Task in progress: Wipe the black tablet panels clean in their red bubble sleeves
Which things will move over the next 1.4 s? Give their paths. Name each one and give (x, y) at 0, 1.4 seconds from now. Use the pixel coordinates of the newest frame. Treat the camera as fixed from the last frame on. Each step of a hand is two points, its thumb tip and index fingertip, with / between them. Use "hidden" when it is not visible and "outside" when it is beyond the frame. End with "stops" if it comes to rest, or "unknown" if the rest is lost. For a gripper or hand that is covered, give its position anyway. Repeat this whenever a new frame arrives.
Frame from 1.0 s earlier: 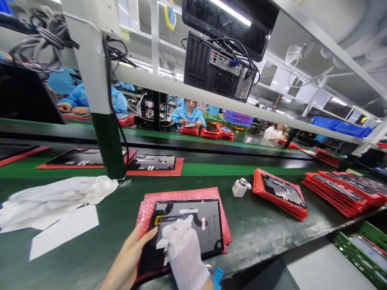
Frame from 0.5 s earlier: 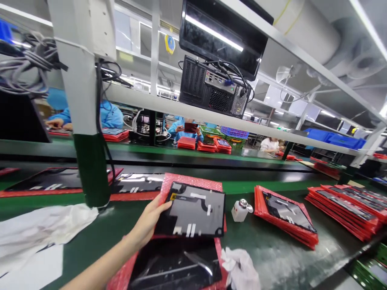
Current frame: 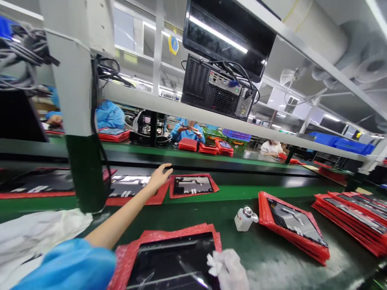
black tablet panel in red bubble sleeve: (172, 264) (187, 283)
white wiping cloth: (220, 263) (199, 232)
left hand: (172, 169)/(171, 168) (151, 284)/(150, 257)
right hand: (211, 256)/(204, 261) (192, 235)/(196, 237)

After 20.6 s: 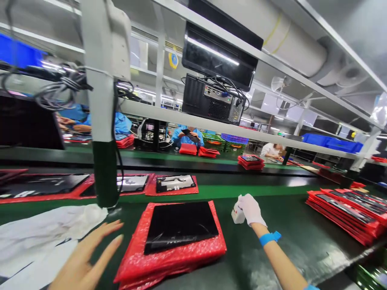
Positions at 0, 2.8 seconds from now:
black tablet panel in red bubble sleeve: (180, 226) (173, 232)
white wiping cloth: (241, 202) (203, 210)
left hand: (123, 235)/(124, 223) (156, 218)/(157, 206)
right hand: (241, 201)/(240, 203) (209, 208)/(206, 209)

